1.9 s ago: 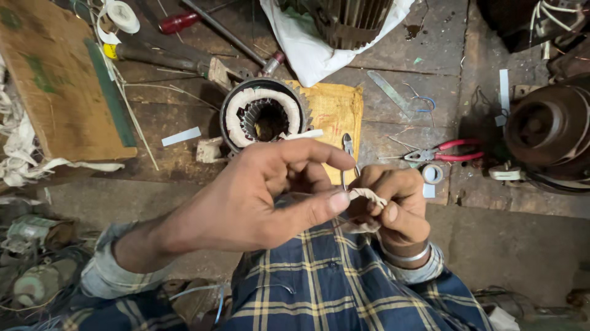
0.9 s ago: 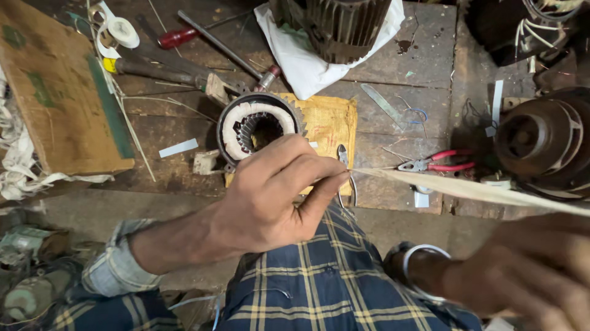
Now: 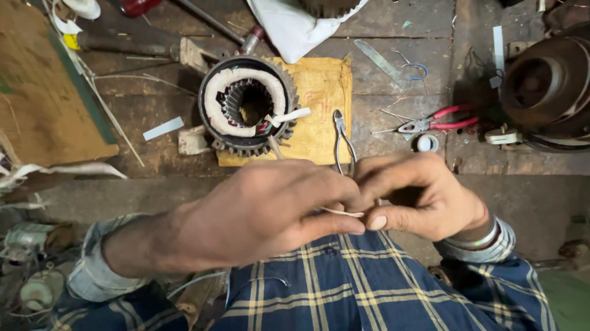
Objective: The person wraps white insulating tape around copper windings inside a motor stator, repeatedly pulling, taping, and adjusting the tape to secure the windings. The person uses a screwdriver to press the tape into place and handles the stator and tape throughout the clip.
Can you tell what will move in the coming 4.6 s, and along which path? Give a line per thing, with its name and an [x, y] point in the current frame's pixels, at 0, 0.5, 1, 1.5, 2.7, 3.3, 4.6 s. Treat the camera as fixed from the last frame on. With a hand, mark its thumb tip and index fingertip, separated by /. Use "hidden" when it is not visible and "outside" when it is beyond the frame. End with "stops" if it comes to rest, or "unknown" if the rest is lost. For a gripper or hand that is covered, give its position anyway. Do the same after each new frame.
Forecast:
white cloth tape strip: [344, 212] [371, 199] [374, 200] [352, 208] [434, 196] [466, 135] hidden
thin copper wire needle: hidden hidden [366, 240] [417, 260] [453, 268] [579, 110] hidden
left hand: [351, 240]/[350, 205] [361, 209]/[362, 192] [355, 202]/[335, 186] [344, 232]/[338, 199] [429, 218]/[420, 177] [484, 124]/[472, 134] unknown
right hand: [376, 226]/[363, 213] [381, 209]/[377, 184] [411, 191]/[404, 187] [419, 188]/[409, 183] [470, 189]/[394, 175] [462, 146]/[457, 121] [476, 169]/[485, 129]

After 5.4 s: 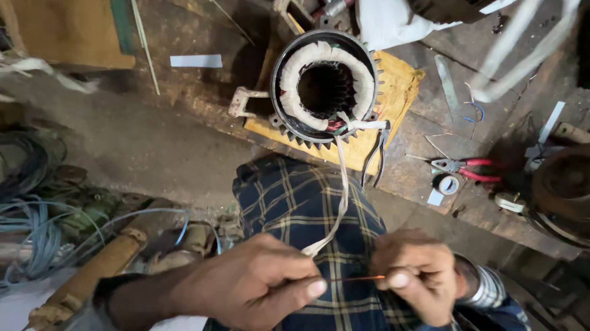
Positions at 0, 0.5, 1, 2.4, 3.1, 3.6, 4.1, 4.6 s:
white cloth tape strip: [342, 207] [336, 185] [350, 217] [278, 179] [334, 191] [343, 122] [355, 130] [385, 133]
thin copper wire needle: [360, 278] [383, 226] [388, 126] hidden hidden hidden hidden hidden
left hand: [307, 290]/[287, 294] [354, 246]/[351, 242] [358, 258]/[390, 273] [326, 212]/[322, 189] [372, 257]/[390, 201] [344, 115]/[333, 101] [344, 167]/[368, 131] [374, 144]/[413, 110]
right hand: [401, 276]/[397, 275] [413, 221]/[425, 206] [421, 140]/[417, 118] [327, 125]/[345, 121] [348, 168]/[347, 153] [354, 122]/[357, 121] [369, 168]/[373, 155] [362, 180]/[367, 177]

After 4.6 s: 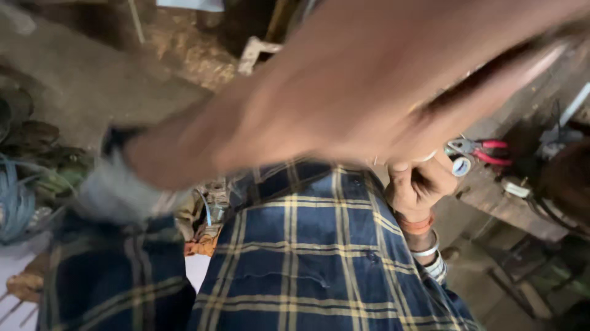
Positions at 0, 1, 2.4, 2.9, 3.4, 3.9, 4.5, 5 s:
white cloth tape strip: [457, 100] [482, 108] [470, 58] [468, 73] [467, 70] [486, 47] [465, 30] [396, 37]
thin copper wire needle: hidden hidden [401, 90] [415, 99] [422, 93] [417, 94] [415, 103] hidden
motor stator with taped windings: [363, 51] [363, 51] [357, 41] [363, 54] [366, 50] [361, 47] [355, 40] [331, 49]
left hand: [504, 112]/[574, 70] [367, 154]/[378, 145] [353, 128]/[349, 113] [357, 137]/[354, 122] [361, 141]/[358, 131] [353, 134]/[355, 113] [364, 137]/[359, 117] [333, 125]/[334, 104]
right hand: [398, 153]/[399, 149] [381, 140]/[383, 129] [384, 126]/[395, 106] [372, 160]/[383, 133] [369, 171]/[379, 147] [389, 118]/[391, 98] [370, 94]/[401, 19] [345, 75]/[342, 44]

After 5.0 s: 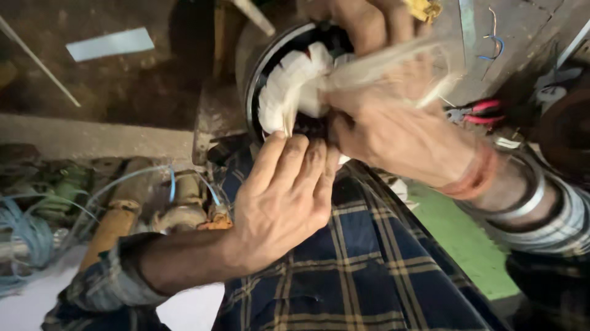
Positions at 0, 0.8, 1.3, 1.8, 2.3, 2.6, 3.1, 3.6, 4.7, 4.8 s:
white cloth tape strip: [378, 64] [393, 79] [396, 91] [375, 107] [389, 96] [390, 83] [364, 111] [359, 117] [460, 127] [460, 127]
thin copper wire needle: hidden hidden [324, 108] [364, 163] [364, 160] [438, 166] hidden hidden hidden hidden
motor stator with taped windings: [309, 92] [323, 97] [335, 96] [328, 92] [339, 94] [342, 90] [346, 98] [338, 98] [345, 92] [345, 92]
left hand: [326, 166]/[323, 145] [339, 163]/[336, 139] [345, 163]/[342, 135] [343, 159]/[339, 131] [352, 162]/[348, 135] [355, 162]/[351, 134] [359, 165]/[357, 139] [352, 170]/[348, 142] [370, 172]/[344, 125] [364, 173]/[340, 126]
right hand: [329, 113]/[319, 82] [374, 170]/[383, 157] [386, 183]/[397, 187] [424, 159]/[414, 165] [374, 178]/[380, 201] [435, 244]/[417, 232] [479, 231]/[458, 254] [367, 184]/[381, 166] [438, 155]/[440, 163] [432, 159]/[447, 156]

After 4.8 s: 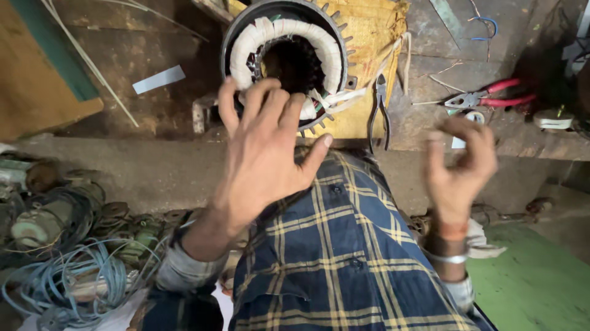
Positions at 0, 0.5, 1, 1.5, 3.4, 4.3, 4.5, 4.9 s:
white cloth tape strip: [383, 66] [354, 170] [372, 114] [372, 147] [337, 126] [362, 158] [358, 160] [350, 159]
red-tipped mallet with metal handle: hidden hidden hidden hidden hidden hidden [426, 41] [462, 42]
motor stator with taped windings: [286, 66] [292, 75] [285, 60] [309, 80] [274, 78] stops
left hand: [323, 136]/[296, 99] [346, 73]/[307, 38] [370, 56]/[303, 78] [345, 31]/[319, 59] [346, 160]/[353, 150] [353, 191]/[364, 182] [349, 187]/[362, 176] [347, 187]/[356, 178]
right hand: [422, 137]/[438, 131] [364, 197]/[370, 186] [384, 113]/[359, 139] [364, 166]/[352, 178] unknown

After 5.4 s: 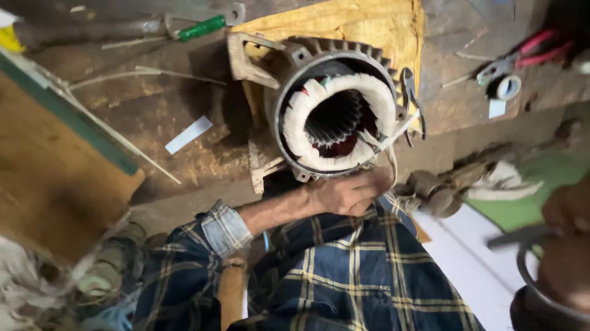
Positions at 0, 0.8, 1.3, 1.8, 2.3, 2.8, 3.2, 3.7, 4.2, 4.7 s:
white cloth tape strip: [393, 170] [387, 174] [392, 178] [396, 155] [399, 145] [377, 133] [400, 145] [389, 160] [367, 154] [365, 152]
red-tipped mallet with metal handle: [521, 237] [427, 173] [379, 140] [465, 6] [394, 75] outside [395, 73] [395, 73] [395, 73] hidden
motor stator with taped windings: [335, 115] [335, 115] [335, 115] [335, 115] [335, 115] [335, 115] [335, 115] [335, 115] [335, 115] [300, 87]
left hand: [371, 195]/[387, 182] [362, 197]/[376, 187] [388, 187]/[391, 177] [416, 177]/[413, 171] [424, 162]/[419, 157] [395, 147]/[396, 149] [405, 152]/[399, 149] [384, 168]/[385, 160] [357, 158]/[352, 144] [359, 70]/[327, 80]
right hand: [475, 198]/[456, 188] [379, 232]/[378, 194] [442, 172]/[410, 142] [472, 88]/[422, 64] [481, 41]/[438, 17] outside [443, 18]/[419, 22] [401, 168]/[400, 164] [434, 120]/[402, 151] [396, 163]/[382, 186]

